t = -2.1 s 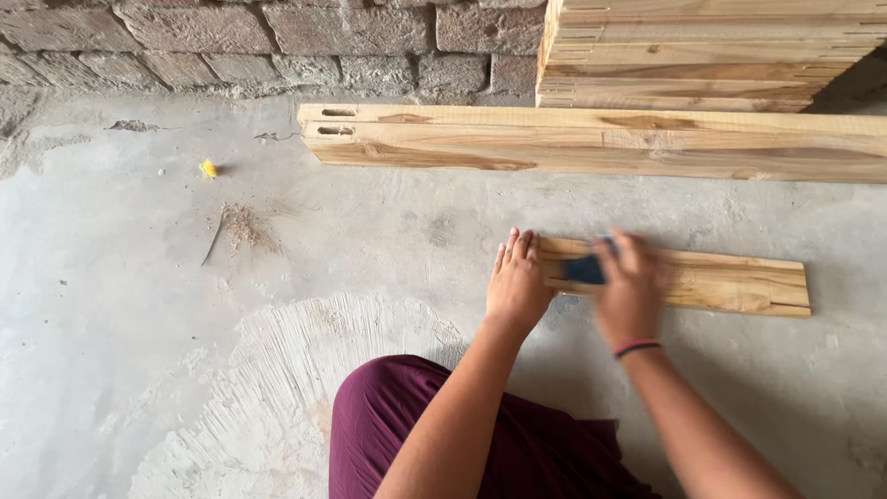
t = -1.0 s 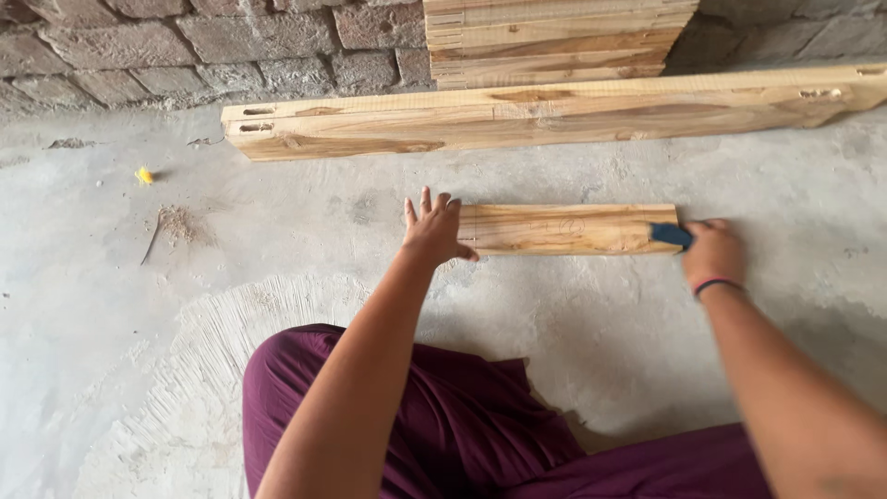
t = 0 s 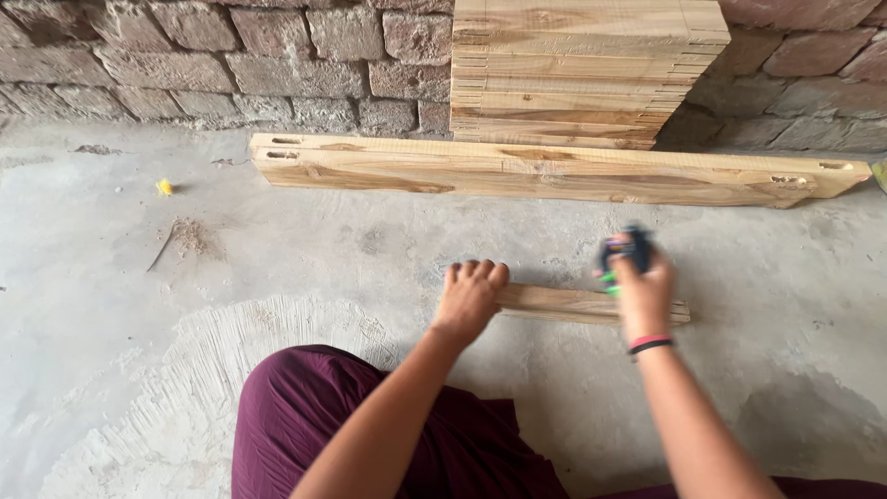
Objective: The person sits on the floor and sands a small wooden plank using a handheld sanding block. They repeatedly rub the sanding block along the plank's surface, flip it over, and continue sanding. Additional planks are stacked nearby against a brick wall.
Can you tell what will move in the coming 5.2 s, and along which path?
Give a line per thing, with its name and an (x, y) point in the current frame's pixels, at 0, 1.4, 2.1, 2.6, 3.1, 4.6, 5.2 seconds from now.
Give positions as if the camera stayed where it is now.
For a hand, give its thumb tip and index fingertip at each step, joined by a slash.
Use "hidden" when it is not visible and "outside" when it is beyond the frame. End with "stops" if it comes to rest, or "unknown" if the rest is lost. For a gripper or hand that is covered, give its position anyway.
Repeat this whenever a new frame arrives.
dark blue patterned sanding cloth: (625, 256) (475, 274) (493, 287) (629, 283) (622, 289) (553, 272) (521, 283)
short wooden plank with dark grain: (575, 305) (553, 295) (550, 293) (556, 295) (551, 296) (558, 287) (566, 284)
left hand: (496, 306)/(501, 274) (473, 264)/(478, 264) (448, 299)/(453, 270) (454, 296)/(456, 267) (462, 287)/(455, 280) (444, 296)/(441, 268) (497, 307)/(462, 262)
right hand: (612, 247)/(613, 239) (462, 291)/(462, 250) (512, 293)/(493, 268) (619, 284)/(631, 270) (625, 298)/(622, 273) (552, 263)/(549, 257) (533, 295)/(521, 266)

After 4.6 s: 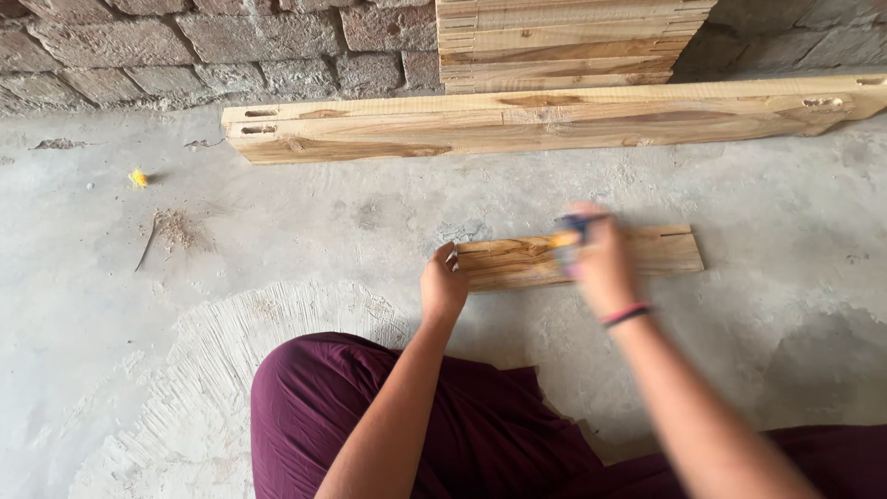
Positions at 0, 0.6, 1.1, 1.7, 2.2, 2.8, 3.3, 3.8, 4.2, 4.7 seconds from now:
dark blue patterned sanding cloth: (570, 238) (537, 253) (582, 243) (634, 230) (745, 236) (537, 268) (613, 271) (800, 243) (625, 279) (820, 249)
short wooden plank with dark grain: (579, 256) (591, 254) (599, 256) (603, 255) (611, 271) (622, 293) (604, 296) (617, 298) (623, 300) (827, 251)
left hand: (455, 274)/(449, 244) (513, 282)/(471, 237) (548, 290)/(518, 233) (552, 285)/(515, 231) (549, 304)/(523, 240) (517, 316)/(504, 283) (517, 315)/(506, 284) (516, 313)/(506, 283) (515, 314)/(504, 288) (581, 242)/(581, 192)
right hand: (569, 229)/(565, 223) (550, 265)/(535, 235) (592, 233)/(574, 230) (646, 242)/(630, 213) (745, 237)/(748, 218) (539, 266)/(538, 246) (626, 273)/(611, 257) (784, 253)/(790, 246) (615, 308)/(617, 274) (798, 254)/(811, 243)

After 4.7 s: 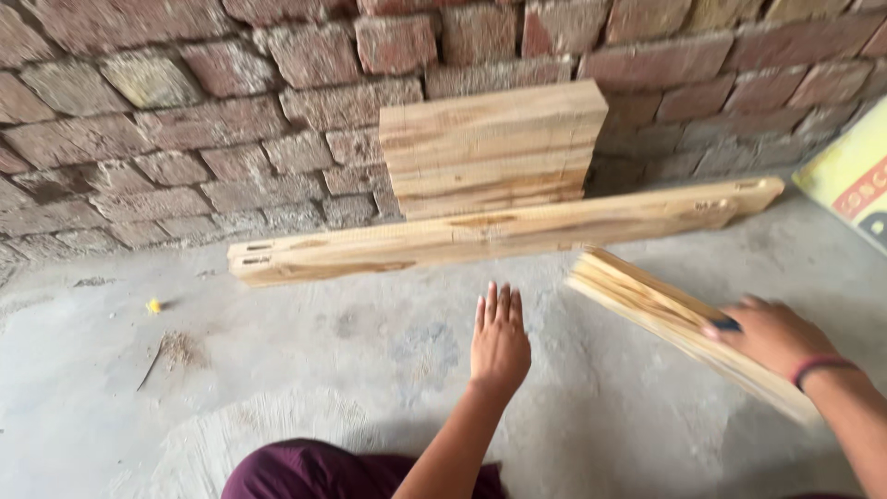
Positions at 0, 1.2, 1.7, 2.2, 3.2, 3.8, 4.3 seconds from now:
dark blue patterned sanding cloth: (726, 324) (632, 165) (596, 142) (629, 284) (526, 350) (504, 345) (497, 347)
short wooden plank with dark grain: (697, 327) (718, 355) stops
short pale wooden plank: (492, 108) (495, 129) (490, 122) (504, 247) (502, 350) (517, 346) (517, 343)
left hand: (518, 332)/(512, 291) (378, 138)/(350, 138) (401, 140)/(381, 125) (401, 271)/(378, 247) (505, 385)/(494, 350) (447, 349)/(442, 322) (452, 353)/(437, 321)
right hand: (707, 331)/(721, 319) (630, 142)/(639, 111) (582, 119)/(580, 124) (623, 257)/(620, 245) (520, 330)/(516, 315) (503, 344)/(502, 320) (505, 357)/(499, 327)

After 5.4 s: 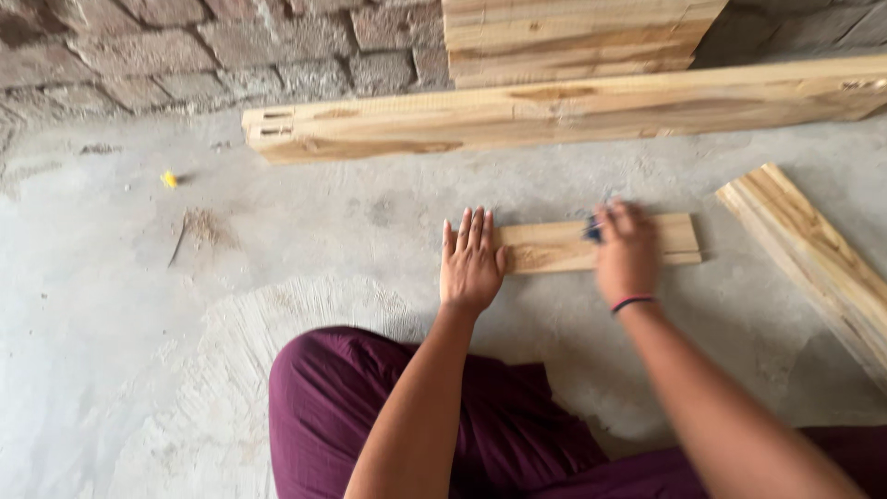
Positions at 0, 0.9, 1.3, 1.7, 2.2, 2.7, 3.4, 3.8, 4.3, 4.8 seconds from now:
dark blue patterned sanding cloth: (596, 229) (569, 236) (630, 232) (565, 226) (531, 232) (445, 229) (466, 230) (560, 225) (583, 225) (718, 243)
short pale wooden plank: (575, 245) (569, 243) (578, 247) (578, 247) (580, 246) (582, 247) (585, 246) (591, 251) (582, 255) (590, 261)
left hand: (503, 247)/(485, 212) (502, 242)/(485, 209) (532, 240)/(514, 218) (567, 248)/(572, 227) (530, 259)/(539, 239) (450, 239)/(447, 213) (464, 246)/(461, 215) (521, 277)/(490, 218) (513, 284)/(481, 228) (510, 286)/(491, 243)
right hand: (605, 244)/(599, 211) (577, 256)/(562, 223) (628, 218)/(626, 203) (643, 222)/(620, 207) (587, 271)/(570, 242) (585, 267)/(574, 242) (544, 242)/(540, 213) (552, 223)/(556, 204) (588, 240)/(577, 220) (712, 240)/(713, 231)

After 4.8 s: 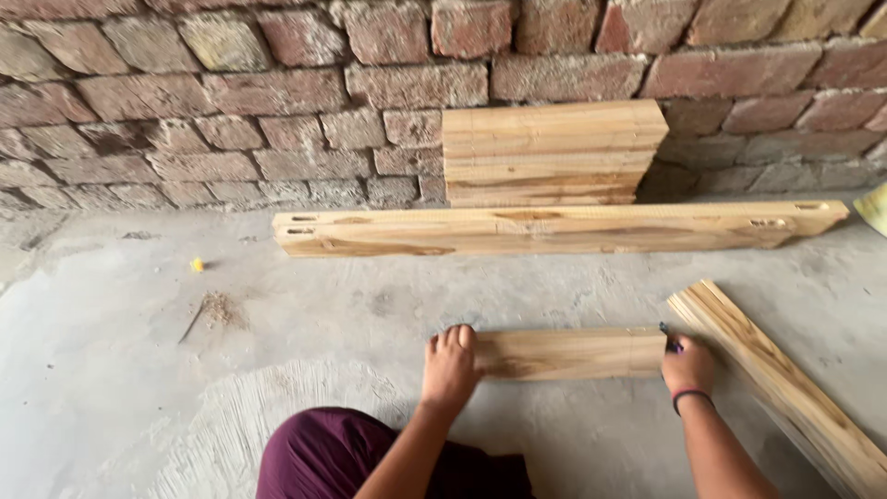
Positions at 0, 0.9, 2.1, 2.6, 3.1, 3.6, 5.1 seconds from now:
dark blue patterned sanding cloth: (671, 342) (632, 297) (579, 302) (472, 324) (602, 314) (666, 334) (526, 323)
short pale wooden plank: (557, 353) (554, 338) (547, 338) (551, 336) (551, 338) (552, 342) (539, 346)
left hand: (484, 372)/(467, 332) (471, 354)/(451, 318) (463, 354)/(449, 321) (464, 353)/(450, 328) (466, 352)/(450, 329) (455, 337)/(454, 339) (436, 340)/(433, 325)
right hand: (665, 340)/(666, 332) (628, 289)/(644, 270) (584, 303)/(576, 293) (484, 329)/(475, 321) (608, 321)/(604, 309) (667, 307)/(671, 311) (523, 324)/(519, 316)

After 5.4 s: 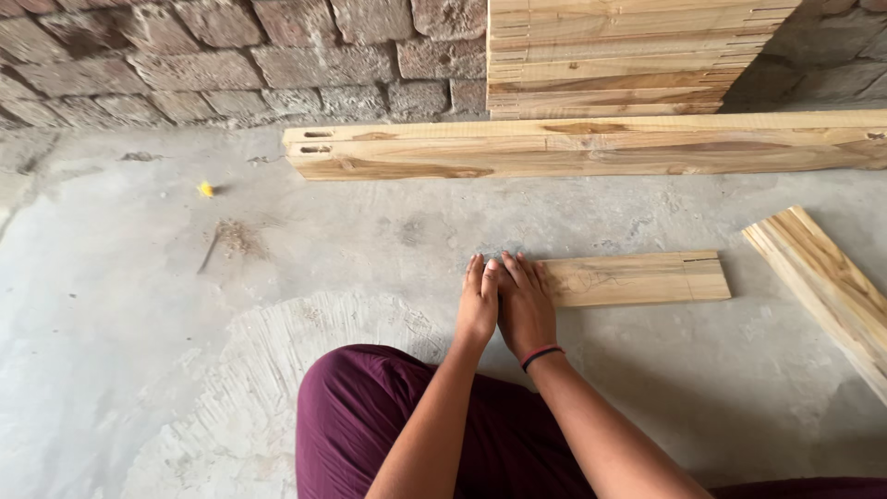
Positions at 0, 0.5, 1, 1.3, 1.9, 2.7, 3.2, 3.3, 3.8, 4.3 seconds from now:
dark blue patterned sanding cloth: (502, 263) (568, 272) (507, 267) (509, 271) (695, 254) (582, 269) (696, 257) (704, 257) (726, 270) (515, 274)
left hand: (490, 263)/(478, 254) (488, 268)/(478, 253) (498, 263)/(484, 241) (509, 267)/(491, 246) (520, 291)/(504, 254) (523, 300)/(478, 252) (498, 290)/(472, 265) (490, 280)/(471, 264) (469, 271)/(464, 260) (473, 272)/(485, 263)
right hand: (502, 288)/(496, 266) (584, 285)/(578, 258) (519, 267)/(512, 259) (525, 283)/(519, 254) (695, 265)/(705, 247) (588, 283)/(578, 260) (696, 260)/(700, 248) (704, 258)/(707, 249) (731, 268)/(726, 261) (522, 269)/(516, 268)

